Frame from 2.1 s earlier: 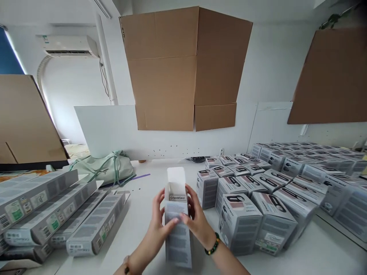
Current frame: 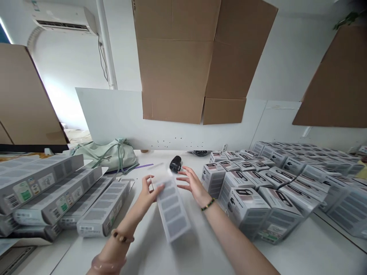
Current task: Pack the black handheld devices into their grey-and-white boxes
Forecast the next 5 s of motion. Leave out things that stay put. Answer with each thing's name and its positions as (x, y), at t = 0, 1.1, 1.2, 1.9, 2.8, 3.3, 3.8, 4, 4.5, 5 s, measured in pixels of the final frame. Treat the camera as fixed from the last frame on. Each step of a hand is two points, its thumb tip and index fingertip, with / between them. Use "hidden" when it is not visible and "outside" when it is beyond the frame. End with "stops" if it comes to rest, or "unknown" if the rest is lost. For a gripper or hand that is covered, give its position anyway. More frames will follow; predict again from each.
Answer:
grey-and-white box: (171, 208) (170, 210) (171, 208) (174, 208) (172, 207) (211, 195) stops
grey-and-white box: (37, 180) (37, 180) (37, 180) (37, 180) (37, 180) (37, 180) (30, 178) (55, 169) (172, 202) (171, 212)
black handheld device: (175, 163) (162, 175) (163, 181) hidden hidden hidden hidden hidden hidden hidden
left hand: (164, 185)/(156, 179) (168, 196)/(157, 177) (169, 197)/(156, 177) (174, 202)/(167, 187) (174, 198)/(171, 185) (175, 211)/(174, 201) (68, 169)/(51, 160) (80, 167)/(73, 148) (177, 200)/(163, 180) (165, 198)/(164, 185)
right hand: (186, 171)/(181, 167) (163, 165)/(162, 159) (162, 173)/(161, 168) (169, 204)/(165, 183) (171, 211)/(165, 191) (171, 229)/(158, 232) (175, 231)/(165, 237) (176, 224)/(167, 225) (175, 187)/(178, 168) (174, 200)/(171, 193)

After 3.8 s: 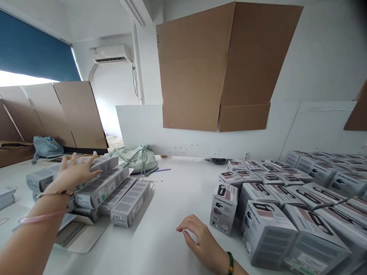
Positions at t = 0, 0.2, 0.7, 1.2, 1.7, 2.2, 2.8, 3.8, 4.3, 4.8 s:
grey-and-white box: (86, 171) (101, 166) (187, 205) (183, 211) (181, 211) (181, 214) (181, 211) (158, 208) stops
grey-and-white box: (103, 188) (103, 188) (103, 188) (103, 188) (103, 188) (103, 188) (103, 188) (113, 177) (188, 206) (181, 218)
left hand: (108, 167)/(99, 159) (116, 166)/(112, 151) (189, 203)/(177, 183) (178, 199)/(178, 187) (178, 202)/(172, 191) (177, 202)/(182, 205) (184, 213)/(185, 199) (118, 181)/(115, 168) (187, 207)/(177, 183) (180, 199)/(178, 198)
right hand: (186, 231)/(176, 235) (187, 225)/(178, 225) (188, 190)/(191, 173) (186, 202)/(184, 196) (184, 205)/(190, 198) (183, 207)/(182, 206) (186, 202)/(188, 180) (174, 212)/(175, 203) (191, 199)/(199, 174) (182, 215)/(183, 195)

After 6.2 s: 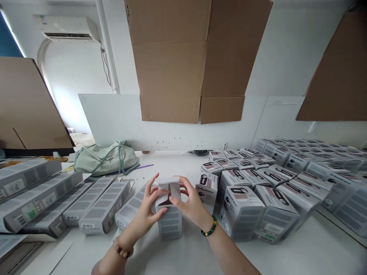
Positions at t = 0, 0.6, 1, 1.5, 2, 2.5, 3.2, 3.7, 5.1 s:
grey-and-white box: (169, 210) (160, 193) (139, 192) (141, 202) (146, 207) (132, 251) (168, 248) (171, 244) (215, 211)
black handheld device: hidden hidden (179, 165) (179, 165) (179, 165) (177, 168) (156, 211) (176, 225) hidden
left hand: (167, 206)/(168, 193) (149, 188)/(144, 173) (121, 193)/(128, 185) (135, 197)/(135, 183) (147, 188)/(137, 166) (131, 241)/(111, 214) (166, 236)/(146, 211) (171, 243)/(171, 236) unknown
right hand: (170, 197)/(172, 178) (168, 198)/(170, 181) (154, 220)/(150, 195) (156, 206)/(158, 187) (171, 175)/(169, 169) (171, 169)/(174, 166) (159, 207)/(153, 190) (178, 211)/(178, 181) (208, 261)/(193, 256)

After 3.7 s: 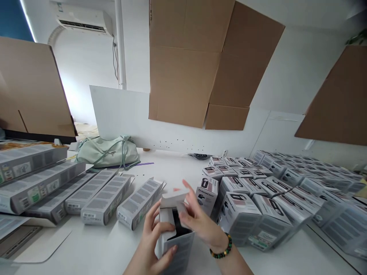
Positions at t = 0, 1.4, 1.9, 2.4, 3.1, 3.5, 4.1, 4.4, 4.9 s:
grey-and-white box: (176, 238) (220, 211) (220, 211) (230, 214) (226, 212) stops
grey-and-white box: (29, 161) (29, 161) (29, 161) (18, 163) (180, 219) (186, 245) (193, 241) (200, 246) (147, 202)
right hand: (183, 208)/(182, 181) (208, 258)/(196, 251) (181, 204)/(184, 190) (193, 204)/(198, 190) (178, 216)/(186, 184) (184, 264)/(186, 231) (188, 253)/(183, 235) (196, 222)/(191, 209) (193, 202)/(186, 198)

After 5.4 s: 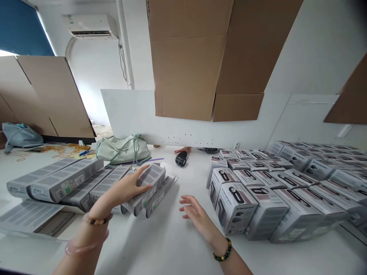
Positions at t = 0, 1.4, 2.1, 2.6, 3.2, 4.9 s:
grey-and-white box: (143, 188) (155, 231) (159, 220) (175, 230) (177, 234) (203, 179)
grey-and-white box: (67, 180) (67, 180) (67, 180) (67, 180) (67, 180) (88, 168)
black handheld device: (181, 158) (178, 160) (172, 158) (176, 216) hidden hidden
left hand: (151, 182)/(150, 166) (155, 215)/(139, 206) (163, 214)/(150, 203) (177, 230)/(174, 219) (180, 235)/(173, 219) (98, 168)/(86, 157)
right hand: (184, 204)/(181, 198) (179, 156)/(181, 154) (188, 152)/(183, 143) (187, 201)/(179, 194) (179, 233)/(172, 228) (182, 271)/(175, 274)

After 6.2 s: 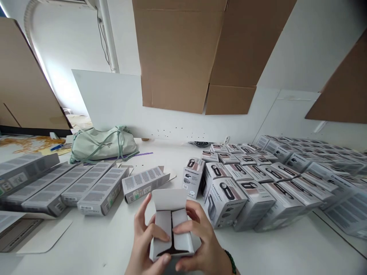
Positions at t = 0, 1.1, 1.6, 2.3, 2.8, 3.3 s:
grey-and-white box: (171, 233) (155, 238) (135, 227) stops
grey-and-white box: (24, 173) (24, 173) outside (145, 181) (172, 241) (174, 245)
left hand: (168, 248)/(162, 241) (150, 235)/(152, 212) outside (150, 189)/(135, 170) (175, 243)/(175, 229) outside/(181, 231)
right hand: outside/(173, 237) (180, 215)/(189, 190) (164, 244)/(162, 257) (165, 190)/(191, 160) (178, 247)/(175, 229) outside/(208, 221)

